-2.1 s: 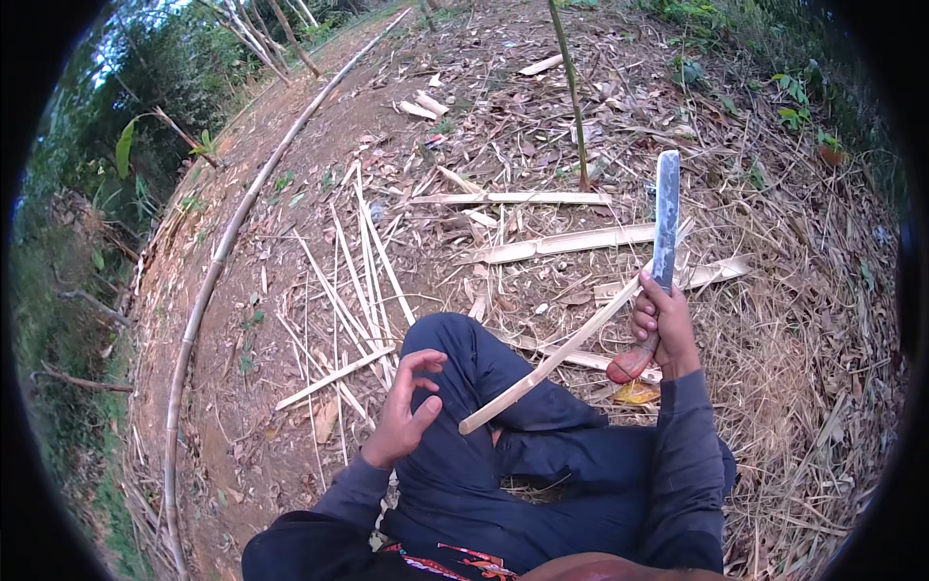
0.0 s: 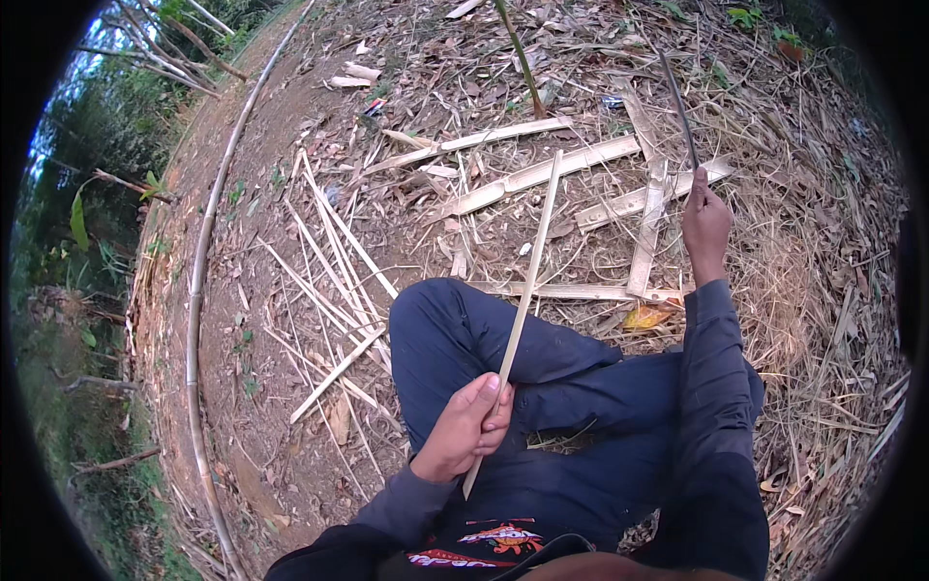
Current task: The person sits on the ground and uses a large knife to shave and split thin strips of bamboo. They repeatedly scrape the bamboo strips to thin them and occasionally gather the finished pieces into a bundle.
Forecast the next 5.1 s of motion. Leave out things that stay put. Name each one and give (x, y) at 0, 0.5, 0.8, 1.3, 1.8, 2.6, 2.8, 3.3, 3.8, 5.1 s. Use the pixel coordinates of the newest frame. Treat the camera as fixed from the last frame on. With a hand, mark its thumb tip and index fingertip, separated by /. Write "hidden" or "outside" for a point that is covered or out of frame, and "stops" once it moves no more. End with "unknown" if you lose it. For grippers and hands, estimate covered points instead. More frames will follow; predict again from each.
large knife with wooden handle: (688, 142) (486, 333) (523, 308) (656, 159) (526, 234) (583, 180) (576, 182) (474, 313) (487, 369) (487, 335)
long thin bamboo strip: (520, 320) (541, 267) (556, 275) (445, 286) (379, 245) (484, 302) (515, 309) (492, 261) (527, 289) (522, 266)
left hand: (495, 365)/(504, 391) (522, 308)/(541, 334) (539, 312)/(553, 334) (449, 324)/(469, 337) (455, 266)/(455, 261) (394, 354)/(376, 339) (455, 374)/(452, 385) (490, 328)/(512, 340) (517, 349)/(528, 366) (510, 348)/(521, 371)
right hand: (695, 170)/(689, 208) (528, 346)/(566, 311) (557, 318)/(597, 285) (670, 180)/(649, 223) (532, 303)/(534, 291) (601, 247)/(602, 230) (590, 245)/(607, 187) (521, 339)/(555, 321) (526, 378)/(565, 331) (526, 347)/(563, 310)

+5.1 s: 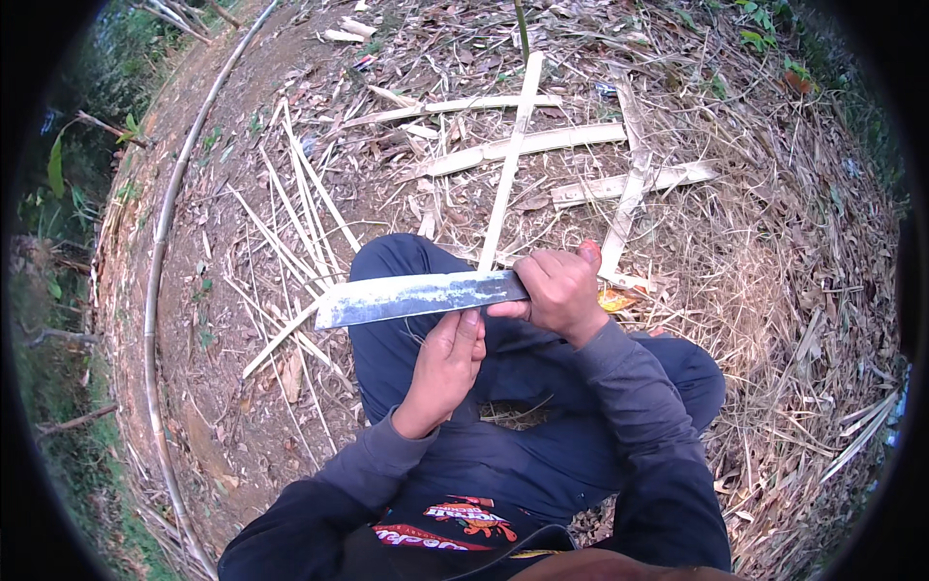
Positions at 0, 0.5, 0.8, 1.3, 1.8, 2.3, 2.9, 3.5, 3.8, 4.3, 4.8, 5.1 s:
large knife with wooden handle: (450, 293) (516, 191) (558, 162) (676, 158) (480, 291) (518, 183) (719, 160) (507, 182) (483, 211) (486, 212) (530, 187) (552, 160)
long thin bamboo strip: (495, 225) (512, 266) (503, 284) (461, 279) (498, 252) (483, 218) (460, 249) (425, 165) (326, 155) (337, 201) (403, 232) (438, 188)
left hand: (473, 308)/(482, 334) (483, 343)/(488, 368) (471, 358)/(474, 384) (429, 363)/(432, 391) (468, 332)/(467, 366) (457, 301)/(466, 330) (446, 349)/(453, 381) (450, 262)/(471, 260) (415, 243)/(435, 229) (409, 252)/(406, 236) (285, 230)/(286, 184) (373, 269)/(368, 281)
right hand: (490, 310)/(531, 276) (543, 241)/(579, 243) (581, 207)/(612, 218) (671, 176)/(649, 210) (524, 275)/(562, 255) (548, 238)/(562, 244) (714, 172)/(683, 198) (495, 259)/(498, 260) (479, 287)/(486, 279) (493, 284)/(497, 279) (563, 245)/(561, 235) (575, 216)/(595, 167)

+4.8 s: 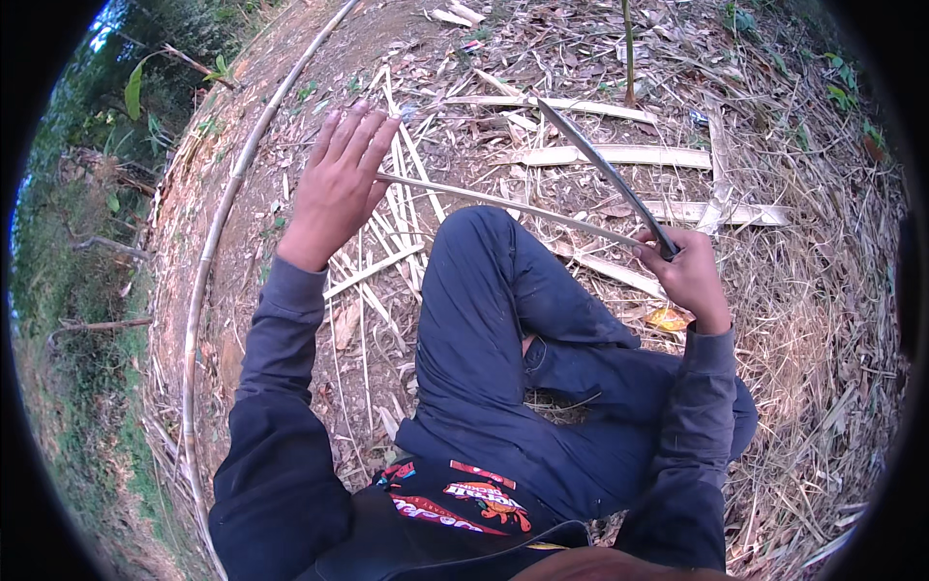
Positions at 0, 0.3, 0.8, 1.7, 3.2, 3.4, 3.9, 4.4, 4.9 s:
large knife with wooden handle: (621, 189) (645, 168) (523, 251) (545, 252) (621, 210) (637, 189) (674, 176) (670, 176) (679, 161)
long thin bamboo strip: (501, 202) (538, 171) (564, 199) (579, 225) (585, 216) (604, 214) (600, 216) (568, 216) (614, 314)
left hand: (386, 176)/(399, 133) (464, 230)/(454, 242) (540, 266)/(549, 279) (555, 309)/(553, 326) (537, 272)/(539, 304) (542, 279)/(543, 314) (540, 288)/(550, 321) (529, 296)/(533, 328) (570, 348)/(569, 380)
right hand: (642, 249)/(641, 240) (657, 224)/(681, 183) (551, 281)/(592, 272) (589, 261)/(631, 260) (626, 240)/(658, 240) (644, 229)/(664, 234) (667, 206)/(683, 227) (678, 213)/(688, 233) (672, 214)/(684, 236)

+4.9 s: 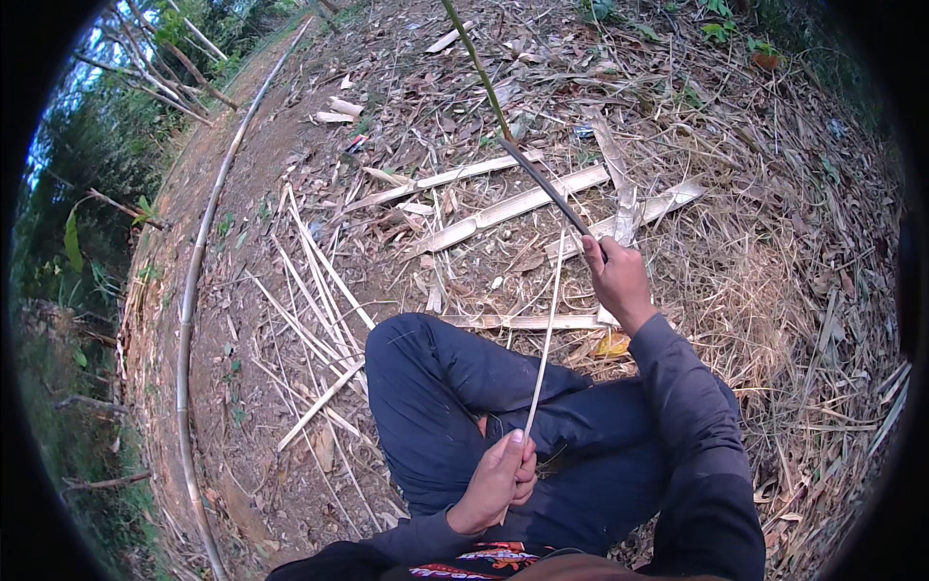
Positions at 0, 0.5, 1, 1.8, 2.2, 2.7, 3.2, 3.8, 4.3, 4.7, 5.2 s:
large knife with wooden handle: (559, 200) (503, 324) (504, 308) (536, 283) (587, 222) (518, 297) (539, 285) (578, 248) (622, 213) (498, 348) (493, 311)
long thin bamboo strip: (540, 378) (510, 314) (501, 327) (508, 346) (423, 294) (376, 288) (375, 358) (495, 347) (486, 317) (527, 302) (489, 327)
left hand: (509, 423)/(520, 450) (495, 397)/(505, 419) (479, 401)/(489, 423) (482, 419)/(488, 439) (444, 377)/(459, 382) (453, 332)/(456, 320) (450, 346)/(459, 337) (432, 416)/(416, 395) (463, 371)/(483, 389) (513, 357)/(514, 382) (477, 382)/(483, 408)
right hand: (568, 256)/(591, 268) (538, 315)/(571, 299) (533, 311)/(563, 298) (568, 265)/(596, 270) (582, 234)/(582, 266) (505, 350)/(508, 352) (520, 327)/(529, 332) (563, 290)/(572, 295) (613, 251)/(587, 275) (523, 364)/(556, 332) (531, 310)/(559, 296)

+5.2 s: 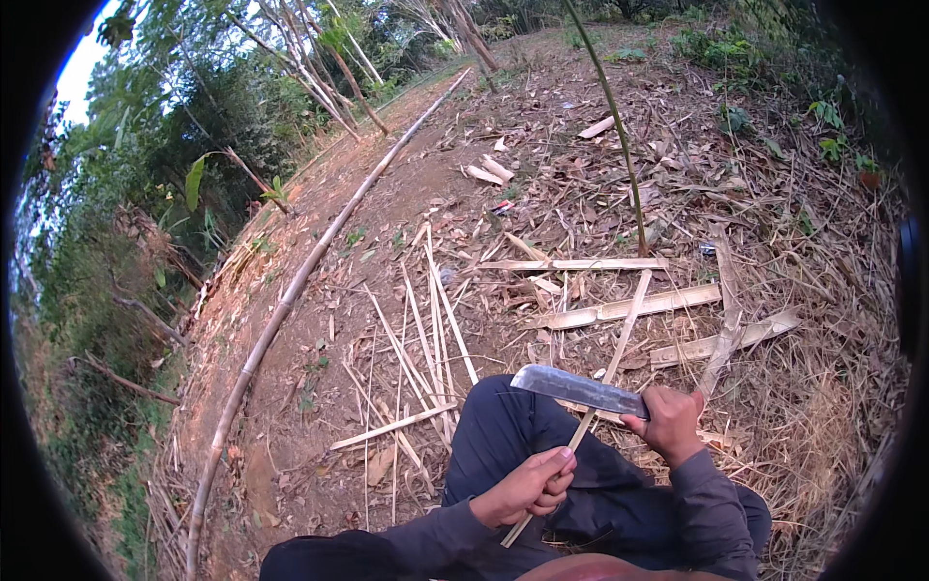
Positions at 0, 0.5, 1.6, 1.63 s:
large knife with wooden handle: (599, 395) (702, 333) (653, 347) (694, 318)
long thin bamboo strip: (595, 407) (578, 383) (615, 403) (612, 421)
left hand: (567, 451)/(563, 475) (554, 429)/(574, 445) (585, 462)/(591, 473) (580, 471)/(585, 483)
right hand: (632, 403)/(658, 397) (704, 343)/(690, 380) (665, 379)/(689, 386) (694, 355)/(710, 372)

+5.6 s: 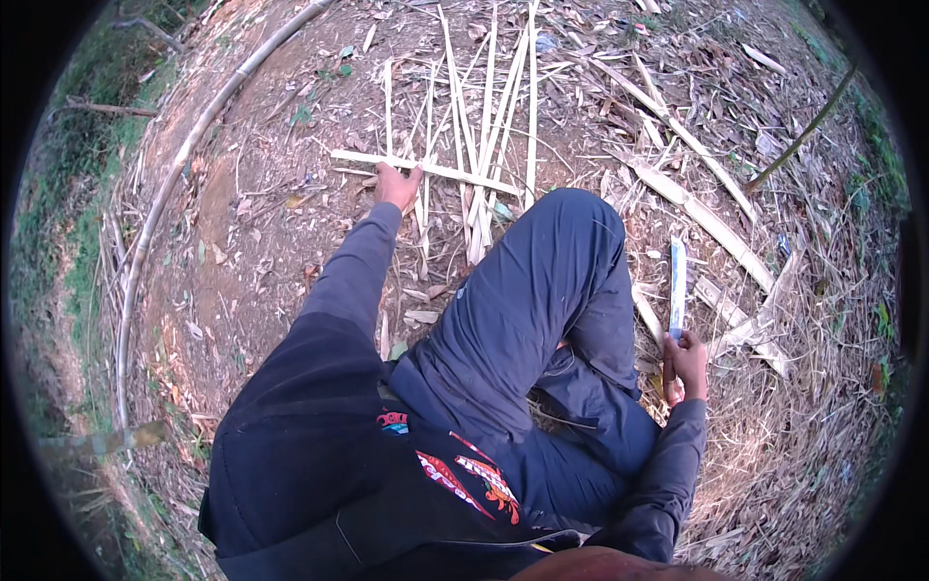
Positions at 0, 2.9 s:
short flat bamboo strip: (427, 168) (470, 202)
bundle of thin bamboo strips: (480, 145) (499, 123)
left hand: (418, 169)/(383, 167) (503, 143)/(469, 124)

